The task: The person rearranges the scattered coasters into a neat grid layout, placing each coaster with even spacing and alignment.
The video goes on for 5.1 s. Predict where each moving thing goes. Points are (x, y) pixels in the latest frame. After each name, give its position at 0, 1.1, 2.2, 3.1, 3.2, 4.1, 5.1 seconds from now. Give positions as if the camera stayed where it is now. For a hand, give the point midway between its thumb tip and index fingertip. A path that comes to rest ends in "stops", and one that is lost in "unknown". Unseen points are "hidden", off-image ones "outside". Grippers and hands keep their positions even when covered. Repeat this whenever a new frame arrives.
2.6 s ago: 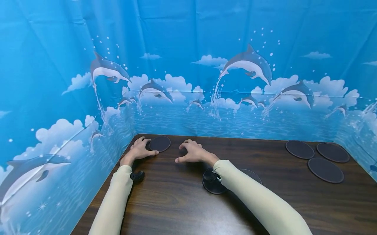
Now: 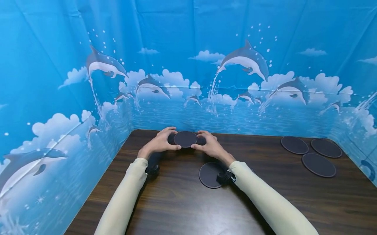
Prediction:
round dark coaster: (186, 139) (216, 139) (248, 152) (261, 161) (263, 162) (272, 173) (274, 177)
left hand: (175, 140) (205, 140) (232, 151) (246, 160) (247, 162) (256, 174) (258, 176)
right hand: (189, 142) (221, 142) (253, 153) (268, 162) (270, 164) (279, 175) (282, 180)

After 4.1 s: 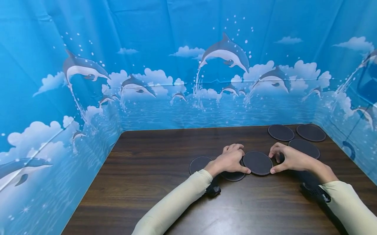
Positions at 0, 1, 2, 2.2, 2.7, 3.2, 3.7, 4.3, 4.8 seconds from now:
left hand: (243, 165) (245, 167) (245, 167) (245, 166) (244, 162) (246, 150) (259, 141) (278, 141) (277, 146)
right hand: (265, 164) (268, 169) (267, 169) (267, 168) (269, 166) (279, 155) (291, 150) (311, 150) (312, 150)

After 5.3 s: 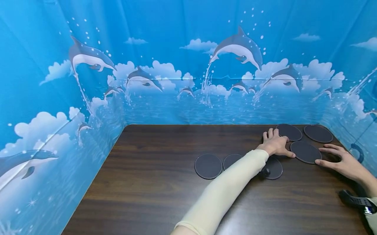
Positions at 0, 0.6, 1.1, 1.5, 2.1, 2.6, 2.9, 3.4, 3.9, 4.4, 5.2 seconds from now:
round dark coaster: (306, 152) (307, 153) (307, 153) (307, 153) (302, 146) (293, 140) (284, 138) (264, 143) (249, 148) (229, 165) (210, 201)
left hand: (287, 148) (290, 150) (289, 152) (289, 155) (285, 145) (277, 140) (267, 139) (248, 143) (233, 149) (212, 167) (191, 198)
right hand: (314, 153) (311, 155) (311, 154) (311, 154) (307, 147) (298, 141) (289, 140) (270, 145) (256, 150) (238, 167) (216, 203)

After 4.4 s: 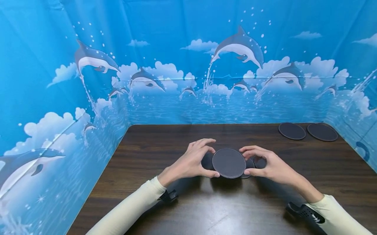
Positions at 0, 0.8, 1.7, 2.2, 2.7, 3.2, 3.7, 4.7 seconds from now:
round dark coaster: (229, 163) (211, 198) (210, 197) (210, 196) (210, 196) (215, 199) stops
left hand: (213, 165) (193, 195) (191, 197) (192, 196) (192, 195) (203, 175) (232, 142) (267, 129)
right hand: (239, 165) (217, 201) (219, 197) (219, 196) (219, 195) (236, 172) (268, 152) (290, 135)

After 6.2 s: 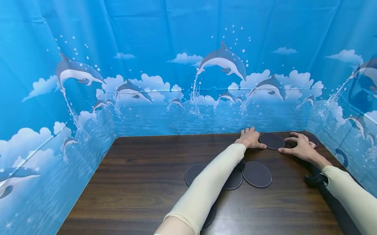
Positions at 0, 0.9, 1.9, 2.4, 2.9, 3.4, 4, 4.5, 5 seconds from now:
round dark coaster: (272, 141) (272, 141) (274, 133) (264, 132) (252, 139) (247, 148) (239, 164) (232, 169) (232, 177)
left hand: (259, 144) (257, 144) (259, 133) (249, 133) (236, 139) (230, 149) (222, 164) (217, 170) (215, 180)
right hand: (278, 145) (276, 146) (280, 137) (271, 136) (259, 141) (254, 151) (250, 165) (245, 171) (243, 180)

